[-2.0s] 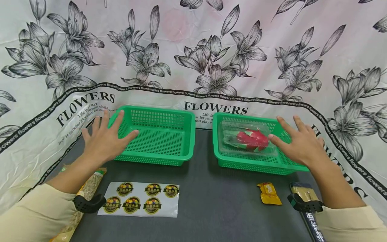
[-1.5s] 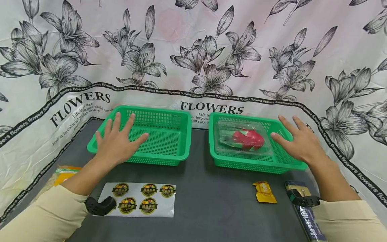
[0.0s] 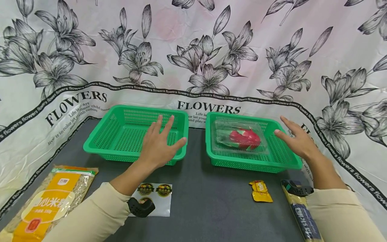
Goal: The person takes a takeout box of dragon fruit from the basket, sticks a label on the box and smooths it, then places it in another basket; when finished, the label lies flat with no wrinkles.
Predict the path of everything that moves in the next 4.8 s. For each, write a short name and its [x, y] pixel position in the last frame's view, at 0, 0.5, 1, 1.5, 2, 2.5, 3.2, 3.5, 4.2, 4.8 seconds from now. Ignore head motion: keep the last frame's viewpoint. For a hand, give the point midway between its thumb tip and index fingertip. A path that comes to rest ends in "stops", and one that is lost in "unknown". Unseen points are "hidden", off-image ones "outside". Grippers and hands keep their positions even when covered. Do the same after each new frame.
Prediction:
left hand: [182, 127] [196, 131] [207, 134] [216, 137] [221, 140] [222, 140] stops

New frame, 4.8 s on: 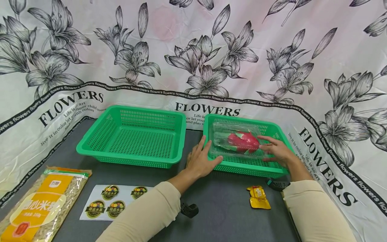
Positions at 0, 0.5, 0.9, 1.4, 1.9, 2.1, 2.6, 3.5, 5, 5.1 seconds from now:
clear plastic box of dragon fruit: [238, 140] [238, 140] [238, 140] [238, 140] [238, 141] [239, 141] [241, 140] [239, 142] [251, 135] [252, 135]
right hand: [260, 140] [259, 141] [260, 141] [260, 140] [260, 141] [261, 141] [263, 139] [261, 141] [276, 136] [277, 136]

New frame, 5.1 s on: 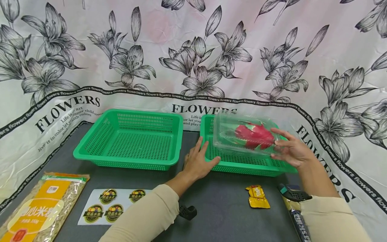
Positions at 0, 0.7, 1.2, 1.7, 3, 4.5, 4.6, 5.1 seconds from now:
clear plastic box of dragon fruit: [246, 134] [247, 134] [246, 136] [240, 141] [228, 164] [212, 200] [211, 201] [209, 201]
left hand: [216, 147] [211, 132] [221, 125] [217, 131] [200, 153] [186, 190] [186, 191] [184, 193]
right hand: [273, 135] [280, 135] [278, 138] [272, 141] [262, 166] [246, 206] [244, 207] [240, 207]

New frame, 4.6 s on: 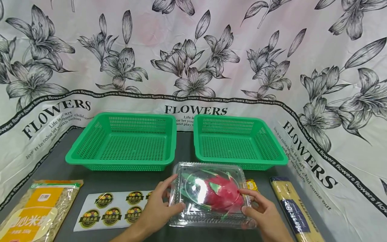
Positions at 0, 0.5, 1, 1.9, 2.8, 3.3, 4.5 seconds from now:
left hand: [185, 186] [184, 189] [183, 189] [181, 189] [177, 188] [181, 190] [181, 191]
right hand: [241, 196] [237, 198] [236, 198] [235, 198] [235, 198] [236, 197] [236, 176]

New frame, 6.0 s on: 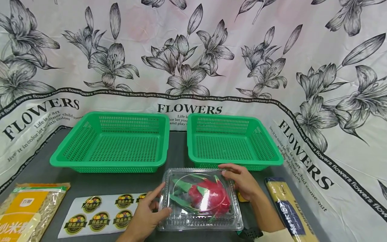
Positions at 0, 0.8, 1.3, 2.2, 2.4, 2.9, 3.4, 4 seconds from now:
left hand: [172, 193] [172, 193] [172, 193] [172, 193] [171, 193] [172, 193] [170, 192] [159, 189]

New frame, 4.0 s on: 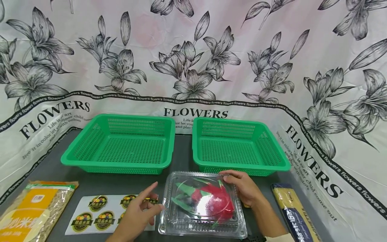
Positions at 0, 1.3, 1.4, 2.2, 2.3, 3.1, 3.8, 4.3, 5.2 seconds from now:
left hand: [164, 191] [119, 186] [115, 185] [103, 190] [103, 191] [102, 197] [104, 201] [107, 204] [105, 201]

